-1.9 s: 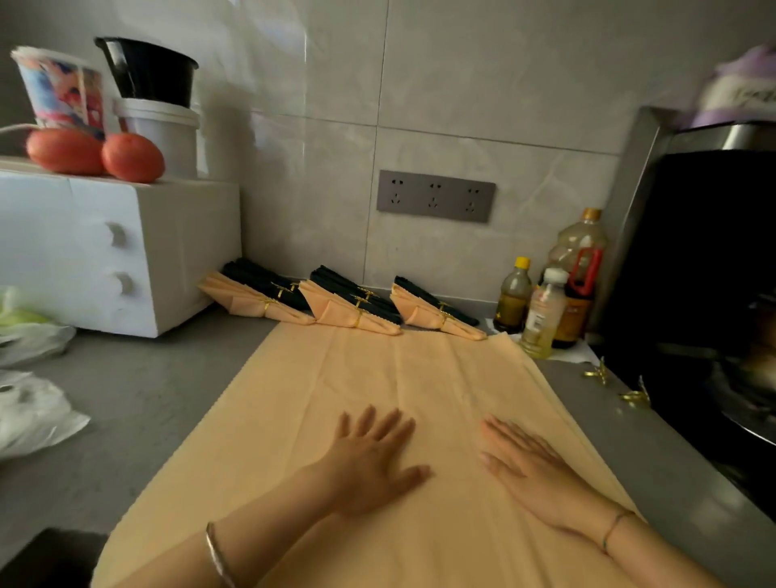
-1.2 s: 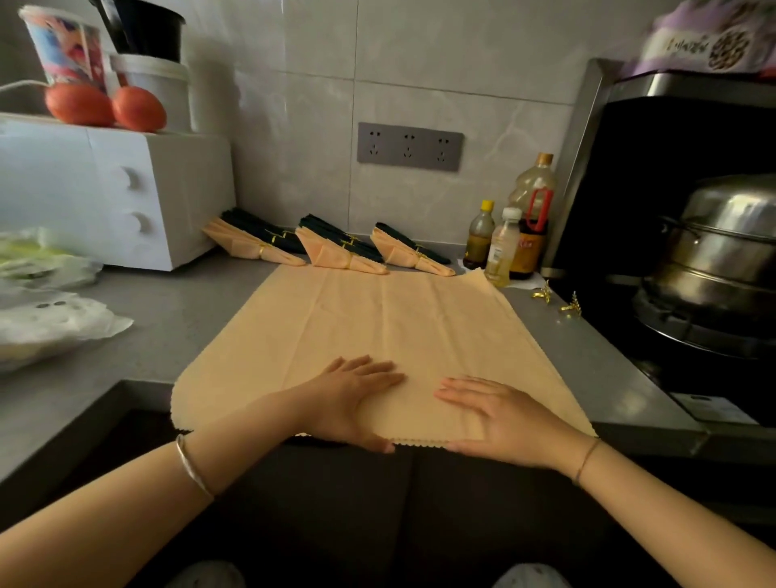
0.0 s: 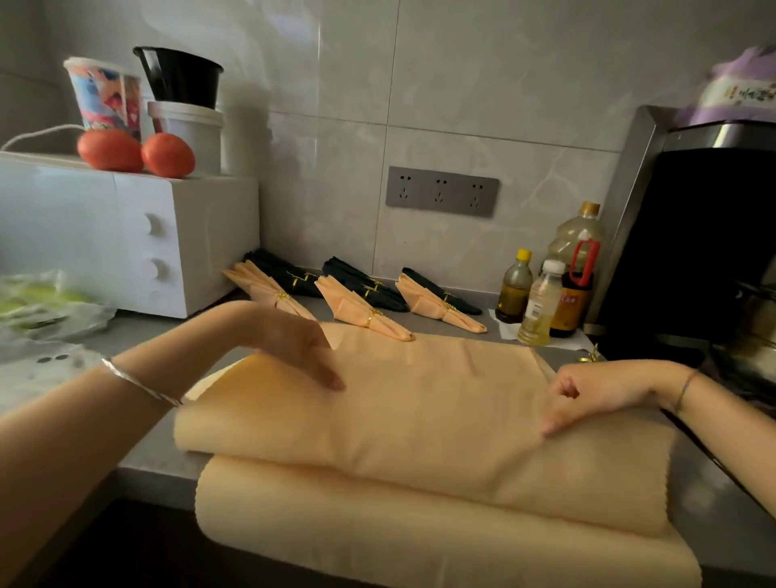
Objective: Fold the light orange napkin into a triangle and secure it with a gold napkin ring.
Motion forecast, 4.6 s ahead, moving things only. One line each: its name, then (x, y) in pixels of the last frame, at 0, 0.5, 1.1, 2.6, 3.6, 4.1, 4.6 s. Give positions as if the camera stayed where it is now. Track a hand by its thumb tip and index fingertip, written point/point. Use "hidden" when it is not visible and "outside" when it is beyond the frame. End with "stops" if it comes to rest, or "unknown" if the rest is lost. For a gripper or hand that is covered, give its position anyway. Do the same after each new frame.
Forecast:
light orange cloth napkin: (430, 418) (423, 392) (367, 391) (413, 370) (449, 428) (426, 427) (428, 415)
left hand: (344, 386)/(330, 382) (353, 331)/(351, 324) (300, 310)/(290, 291) (379, 396)/(389, 381) (377, 379)/(378, 356) (345, 356)/(344, 355) (341, 342)/(341, 340)
right hand: (540, 438)/(566, 437) (480, 361)/(489, 364) (372, 317)/(376, 297) (497, 413)/(478, 394) (520, 392)/(517, 376) (540, 383)/(545, 385) (531, 369)/(546, 373)

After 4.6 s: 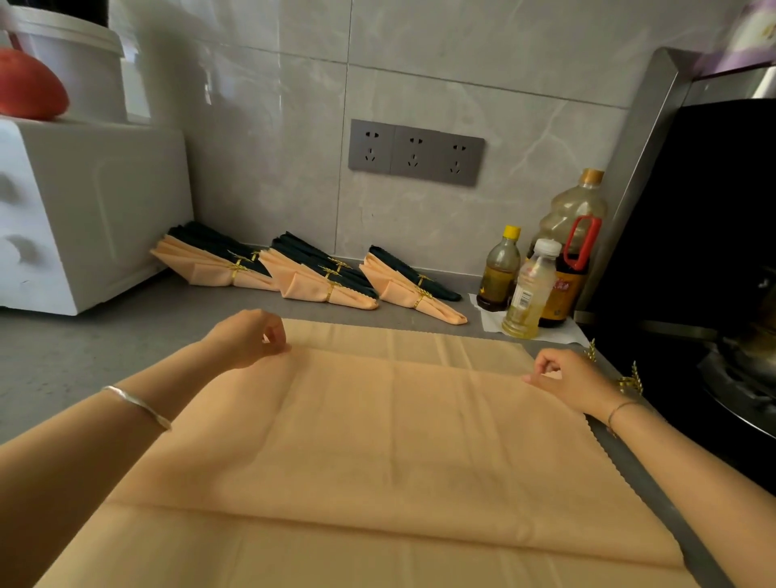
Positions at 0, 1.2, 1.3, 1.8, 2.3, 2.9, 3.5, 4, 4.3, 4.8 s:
light orange cloth napkin: (394, 436) (376, 434) (376, 434) (376, 434) (376, 434) (357, 437) (367, 468) (396, 465) (401, 469) (391, 467)
left hand: (285, 348)/(284, 345) (351, 436)/(348, 394) (328, 430)/(320, 388) (258, 416)/(238, 377) (260, 419)/(240, 380) (262, 415)/(232, 375) (214, 401)/(201, 359) (261, 504)/(270, 424) (273, 444)/(270, 403) (281, 411)/(280, 377)
right hand: (520, 377)/(538, 382) (411, 436)/(409, 402) (445, 437)/(443, 403) (538, 455)/(542, 418) (389, 380)/(400, 354) (253, 354)/(279, 346) (290, 395)/(282, 393) (342, 514)/(333, 502) (337, 534)/(333, 520) (325, 411)/(311, 403)

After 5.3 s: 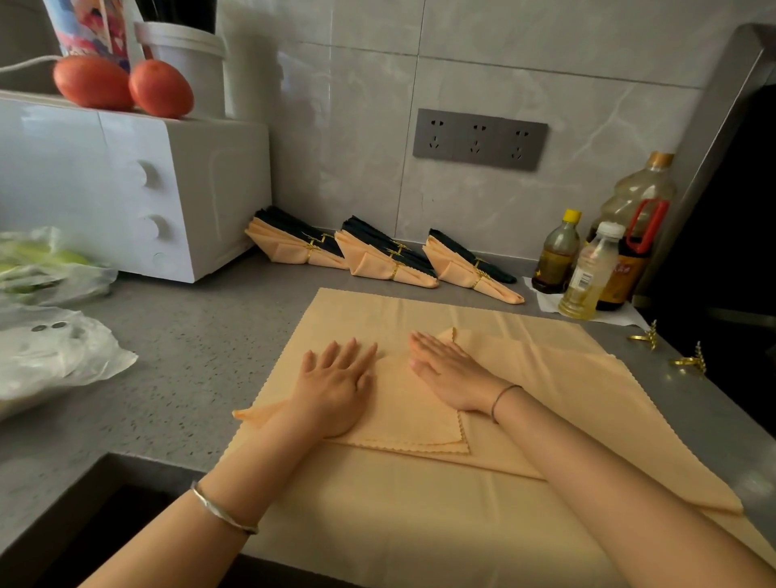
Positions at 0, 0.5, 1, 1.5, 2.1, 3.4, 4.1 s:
light orange cloth napkin: (479, 406) (479, 406) (479, 406) (485, 399) (520, 417) (506, 419) (506, 419)
left hand: (370, 365)/(375, 337) (376, 370)/(381, 343) (448, 372)/(421, 338) (451, 372)/(419, 337) (461, 378)/(462, 352) (490, 397)/(482, 362) (487, 394)/(480, 360)
right hand: (411, 358)/(408, 333) (471, 330)/(472, 312) (498, 361)/(512, 333) (544, 354)/(558, 340) (527, 417)/(518, 406) (512, 353)/(495, 333) (561, 424)/(547, 386)

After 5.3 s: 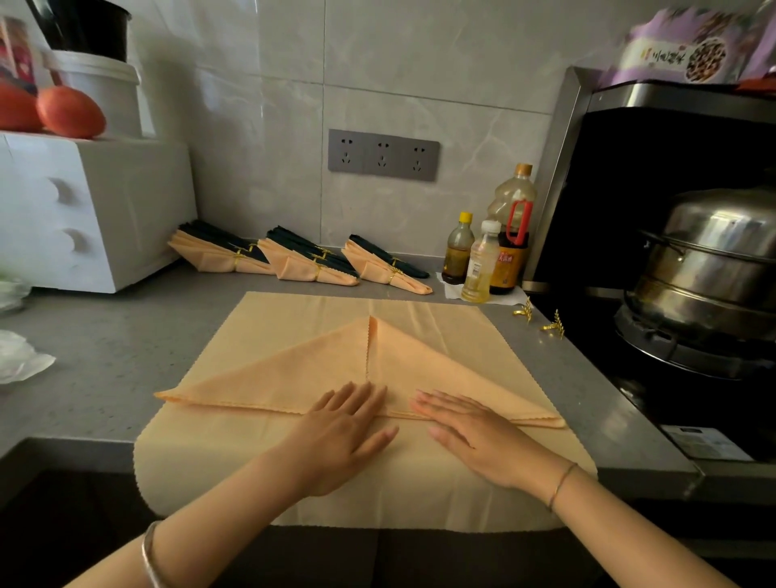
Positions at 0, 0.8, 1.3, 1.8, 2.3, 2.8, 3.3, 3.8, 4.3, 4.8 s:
light orange cloth napkin: (370, 373) (361, 372) (351, 368) (340, 367) (336, 368) (340, 361) (340, 361) (343, 359) (356, 380) (363, 381)
left hand: (392, 431)/(390, 380) (388, 449)/(401, 402) (390, 450)/(392, 405) (385, 438)/(382, 397) (392, 449)/(394, 387) (390, 453)/(399, 389) (381, 432)/(389, 376) (358, 398)/(368, 355) (284, 366)/(332, 370) (297, 382)/(333, 376)
right hand: (425, 424)/(406, 395) (521, 402)/(490, 393) (405, 305)/(407, 295) (391, 325)/(393, 316) (403, 324)/(394, 312) (423, 404)/(404, 377) (428, 382)/(415, 363) (370, 413)/(364, 413) (431, 399)/(424, 401) (414, 417)/(421, 412)

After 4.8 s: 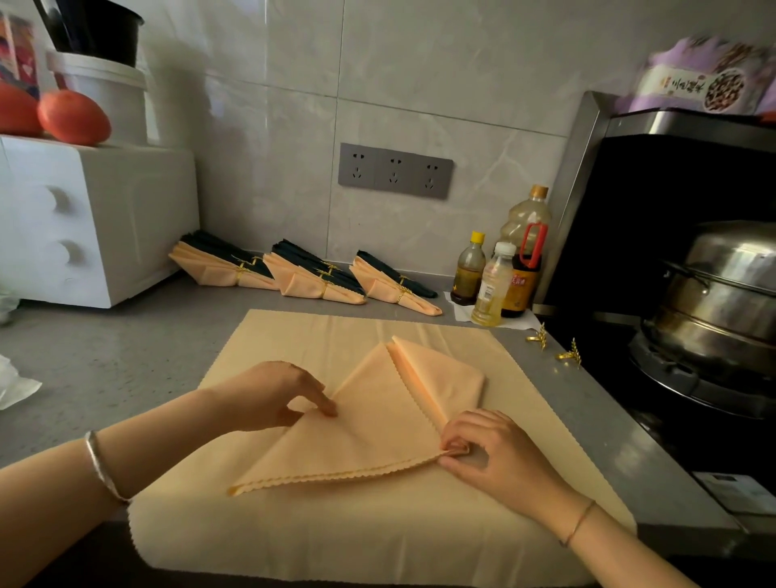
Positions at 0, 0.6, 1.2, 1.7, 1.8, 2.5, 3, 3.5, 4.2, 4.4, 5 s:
light orange cloth napkin: (382, 418) (407, 388) (407, 401) (411, 398) (410, 396) (411, 395) (411, 395) (411, 394) (398, 385) (398, 383) (395, 393)
left hand: (308, 413)/(346, 407) (366, 380)/(351, 373) (376, 347)/(371, 348) (410, 401)/(362, 358) (410, 408)/(368, 366) (400, 411)/(387, 369) (400, 403)/(400, 369) (403, 412)/(412, 373) (403, 403)/(411, 380) (401, 396)/(404, 375) (368, 347)/(350, 349)
right hand: (435, 458)/(442, 452) (442, 421)/(448, 405) (448, 374)/(454, 360) (443, 366)/(447, 353) (446, 367)/(448, 357) (419, 377)/(412, 356) (436, 369)/(423, 351) (473, 415)/(455, 403) (438, 381)/(448, 393) (436, 387)/(445, 390) (436, 382)/(452, 370)

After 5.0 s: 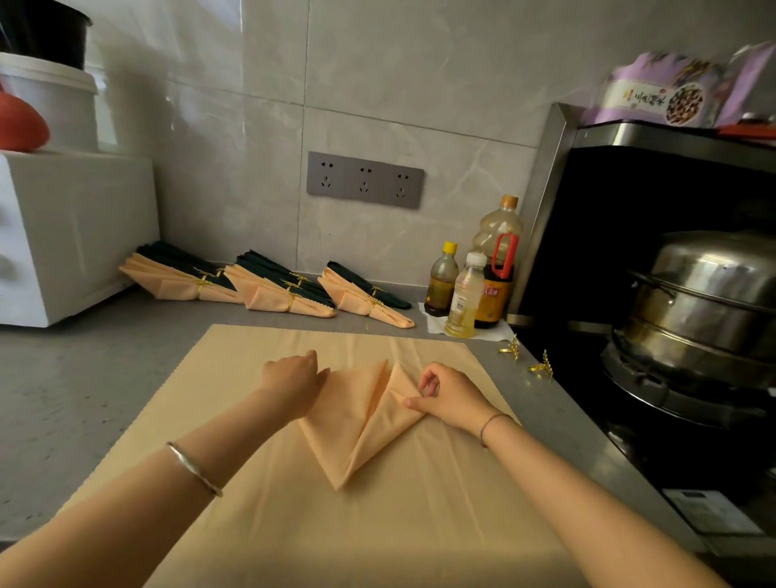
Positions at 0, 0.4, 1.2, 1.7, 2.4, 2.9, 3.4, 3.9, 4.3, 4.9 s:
light orange cloth napkin: (358, 415) (371, 420) (398, 433) (400, 435) (401, 435) (385, 425) (399, 429) (409, 428) (401, 425) (402, 390)
left hand: (329, 365)/(311, 368) (323, 374)/(310, 385) (395, 416)/(394, 378) (388, 416)/(402, 391) (388, 442)/(406, 404) (339, 449)/(365, 431) (377, 415)/(362, 418) (395, 416)/(409, 380) (385, 414)/(402, 393) (367, 359)/(375, 330)
right hand: (401, 401)/(418, 388) (400, 389)/(424, 377) (405, 384)/(418, 377) (424, 423)/(409, 413) (428, 498)/(427, 479) (451, 492)/(439, 470) (444, 455)/(469, 474) (442, 449)/(430, 428) (428, 453)/(413, 409) (437, 405)/(416, 415)

